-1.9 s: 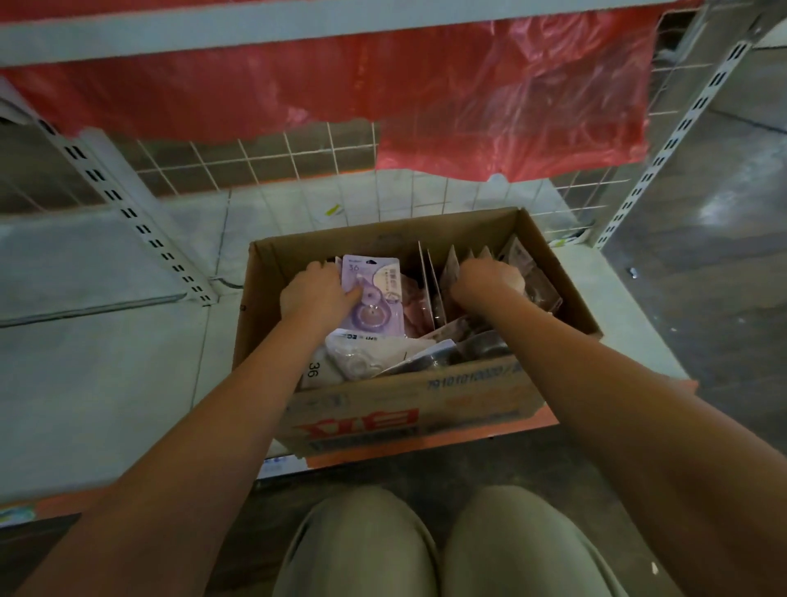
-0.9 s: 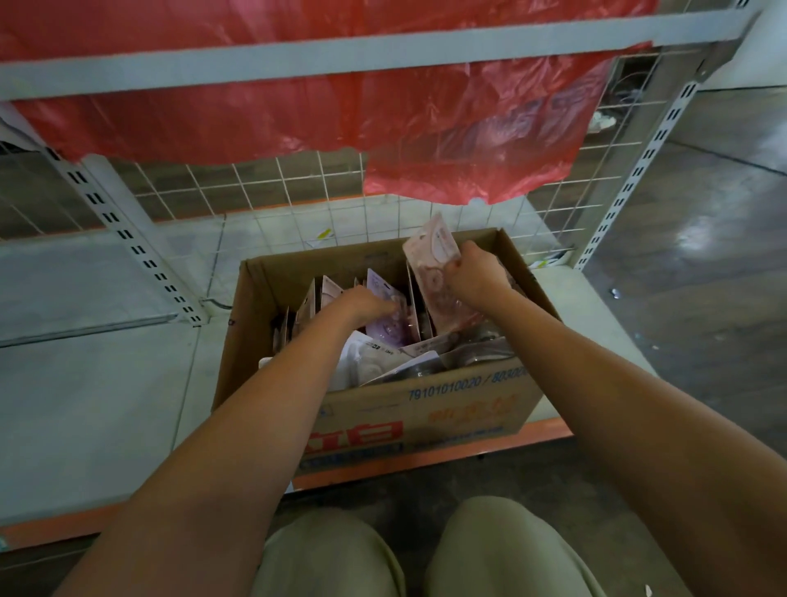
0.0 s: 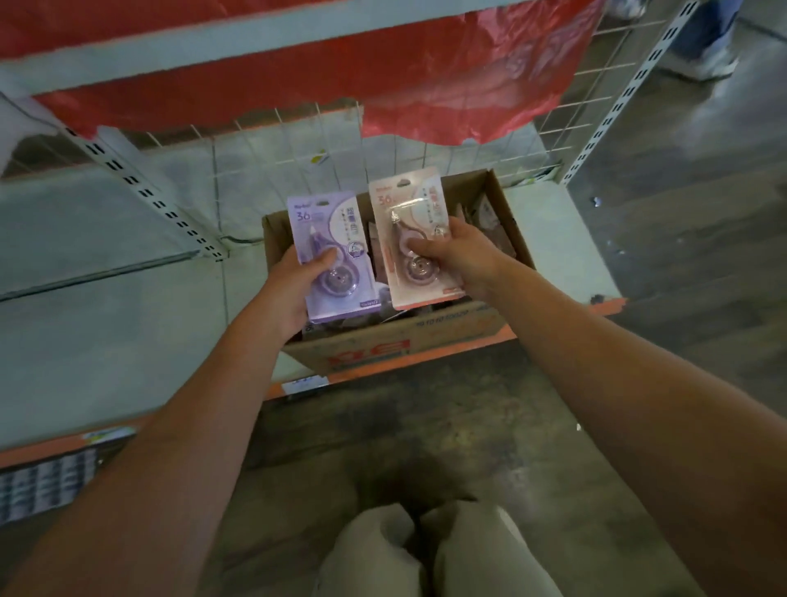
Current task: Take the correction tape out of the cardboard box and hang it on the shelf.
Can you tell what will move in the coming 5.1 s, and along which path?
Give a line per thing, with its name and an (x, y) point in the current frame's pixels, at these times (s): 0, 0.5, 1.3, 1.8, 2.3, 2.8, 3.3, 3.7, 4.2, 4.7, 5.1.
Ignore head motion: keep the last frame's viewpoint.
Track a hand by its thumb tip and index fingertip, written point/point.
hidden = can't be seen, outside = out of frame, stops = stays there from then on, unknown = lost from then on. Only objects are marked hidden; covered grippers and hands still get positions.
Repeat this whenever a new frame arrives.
purple correction tape pack: (333, 256) (322, 342) hidden hidden hidden hidden hidden hidden hidden hidden hidden
peach correction tape pack: (416, 239) (429, 296) hidden hidden hidden hidden hidden hidden hidden hidden hidden
left hand: (342, 255)/(338, 237) (336, 343)/(329, 302) unknown
right hand: (405, 246)/(407, 231) (413, 314)/(421, 283) unknown

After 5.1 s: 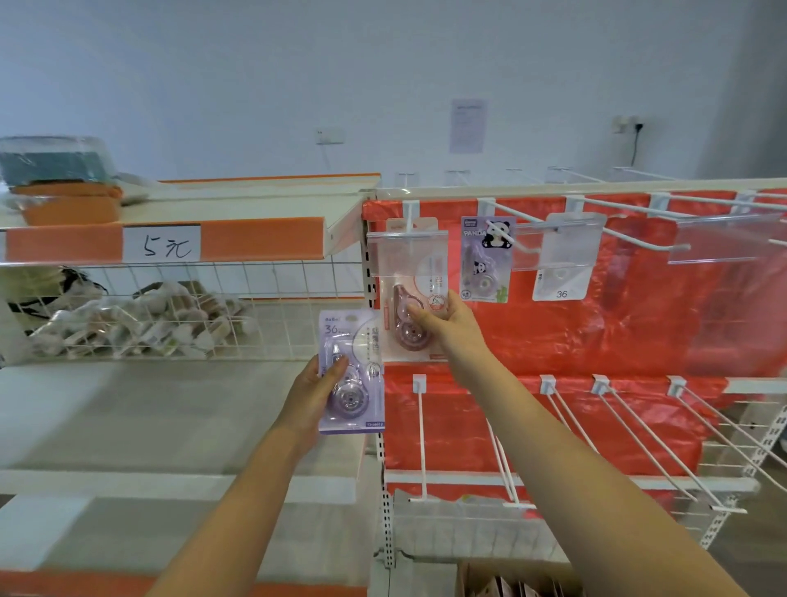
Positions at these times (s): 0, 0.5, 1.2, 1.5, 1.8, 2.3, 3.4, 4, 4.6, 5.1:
purple correction tape pack: (350, 370) (346, 372) (369, 368) (404, 368) (490, 373) (738, 383) outside (773, 301) (672, 262) (664, 255)
peach correction tape pack: (412, 295) (413, 269) (409, 263) stops
left hand: (350, 360)/(354, 349) (349, 362)/(350, 358) (369, 358)/(373, 354) (408, 357)/(405, 349) (488, 360)/(485, 349) (709, 364)/(698, 352) outside/(772, 282) (746, 288)/(723, 287) (654, 260)/(647, 269) (669, 260)/(631, 274)
right hand: (404, 307)/(416, 293) (411, 264)/(417, 259) (413, 296)/(435, 297) (459, 337)/(470, 335) (546, 353)/(546, 349) (785, 362)/(770, 355) outside outside/(770, 354) (712, 323)/(698, 327) (702, 318)/(717, 321)

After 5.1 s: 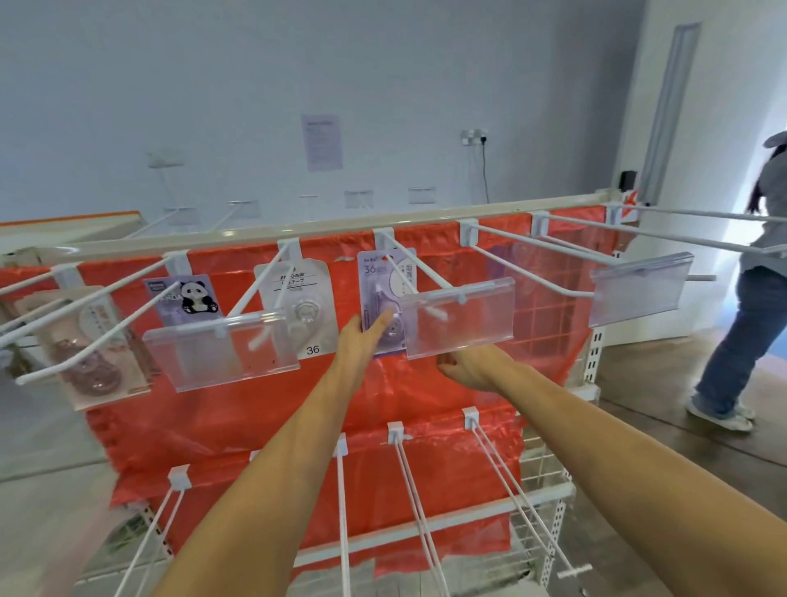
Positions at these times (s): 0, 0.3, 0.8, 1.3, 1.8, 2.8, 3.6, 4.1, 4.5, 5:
left hand: (397, 306)/(383, 318) (393, 391)/(380, 387) (377, 453)/(353, 425) outside outside outside outside outside outside outside
right hand: (448, 363)/(453, 370) (448, 372)/(447, 370) (454, 431)/(440, 408) outside outside outside outside outside outside outside

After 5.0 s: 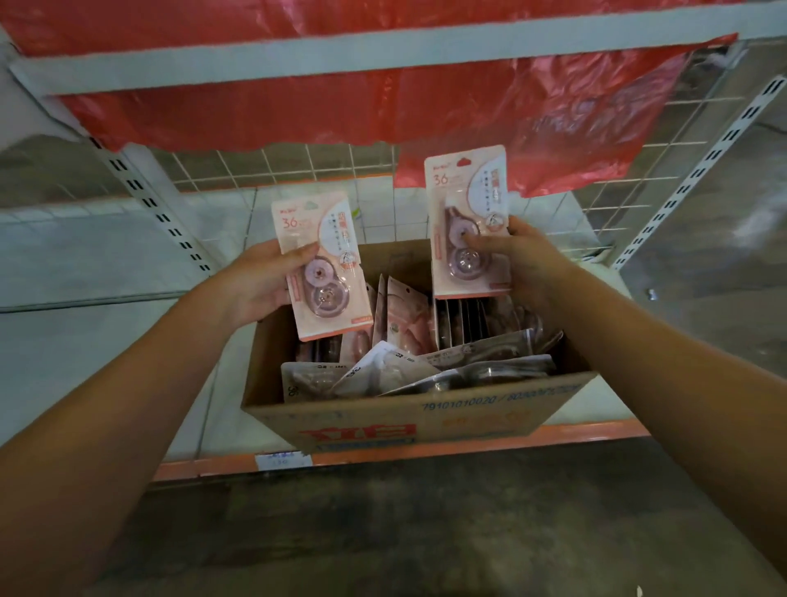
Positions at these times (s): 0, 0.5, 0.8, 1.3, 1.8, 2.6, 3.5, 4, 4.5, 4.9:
peach correction tape pack: (322, 265) (340, 272) (277, 224) hidden hidden hidden hidden hidden hidden hidden
peach correction tape pack: (469, 223) (536, 225) (627, 208) hidden hidden hidden hidden hidden hidden hidden
left hand: (320, 250)/(329, 242) (337, 261)/(355, 243) (254, 177)/(300, 163) unknown
right hand: (460, 246)/(461, 227) (525, 247)/(520, 230) (617, 244)/(588, 227) unknown

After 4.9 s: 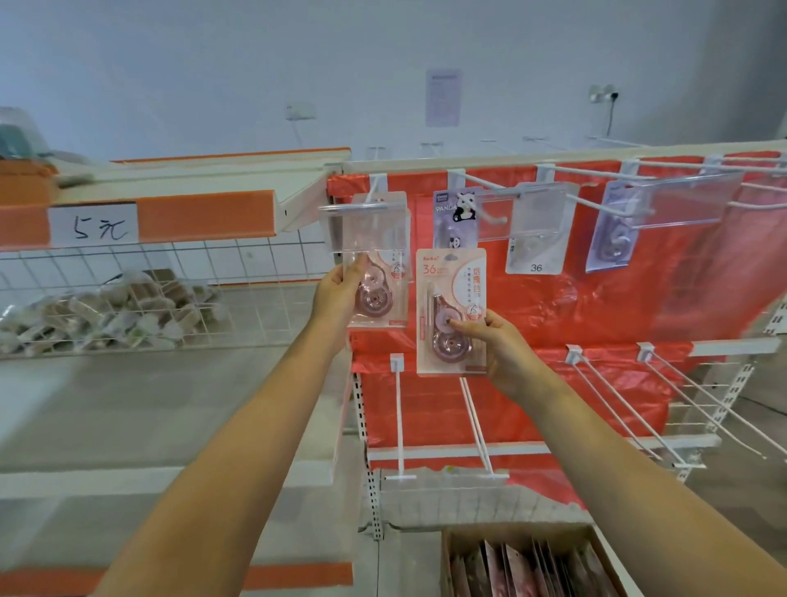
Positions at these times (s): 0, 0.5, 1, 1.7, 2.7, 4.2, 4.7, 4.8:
peach correction tape pack: (375, 268) (382, 245) (382, 242) (382, 242) hidden hidden hidden hidden
peach correction tape pack: (451, 310) (458, 286) (452, 284) (420, 289) (382, 274) (381, 240) stops
left hand: (365, 253)/(368, 267) (372, 231)/(368, 241) (382, 272)/(373, 286) (360, 330)/(350, 333) (357, 345)/(348, 349) (459, 360)/(451, 356) (597, 431)/(579, 428) (590, 468)/(570, 462)
right hand: (449, 326)/(444, 309) (454, 298)/(453, 286) (448, 297)/(448, 286) (420, 314)/(416, 291) (380, 296)/(387, 289) (551, 365)/(555, 357) (721, 460)/(703, 439) (723, 509)/(703, 482)

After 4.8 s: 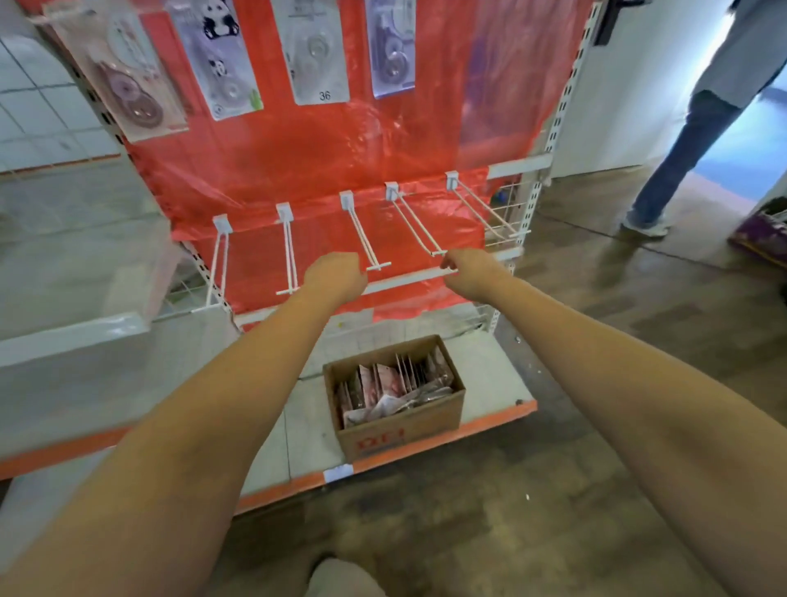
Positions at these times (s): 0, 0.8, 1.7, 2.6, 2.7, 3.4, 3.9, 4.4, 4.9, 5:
pink 30m correction tape pack: hidden (367, 391) (367, 391) (368, 391) (366, 390) (352, 376) (357, 377) (362, 395) (359, 418) (363, 423)
olive-grey correction tape pack: hidden hidden (428, 372) (423, 368) (422, 366) (416, 366) (410, 368) (405, 384) (411, 408) (418, 415)
left hand: (358, 271)/(351, 273) (359, 388)/(351, 390) (365, 383)/(358, 382) (368, 386)/(365, 385) (365, 383)/(363, 384) (353, 371)/(354, 364) (361, 376)/(360, 367) (369, 396)/(367, 384) (365, 415)/(361, 399) (369, 420)/(365, 404)
right hand: (447, 276)/(444, 264) (438, 389)/(438, 384) (431, 372)/(433, 373) (425, 374)/(428, 361) (424, 371)/(428, 358) (414, 362)/(413, 361) (406, 370)/(405, 367) (401, 386)/(398, 382) (406, 409)/(402, 402) (412, 416)/(408, 408)

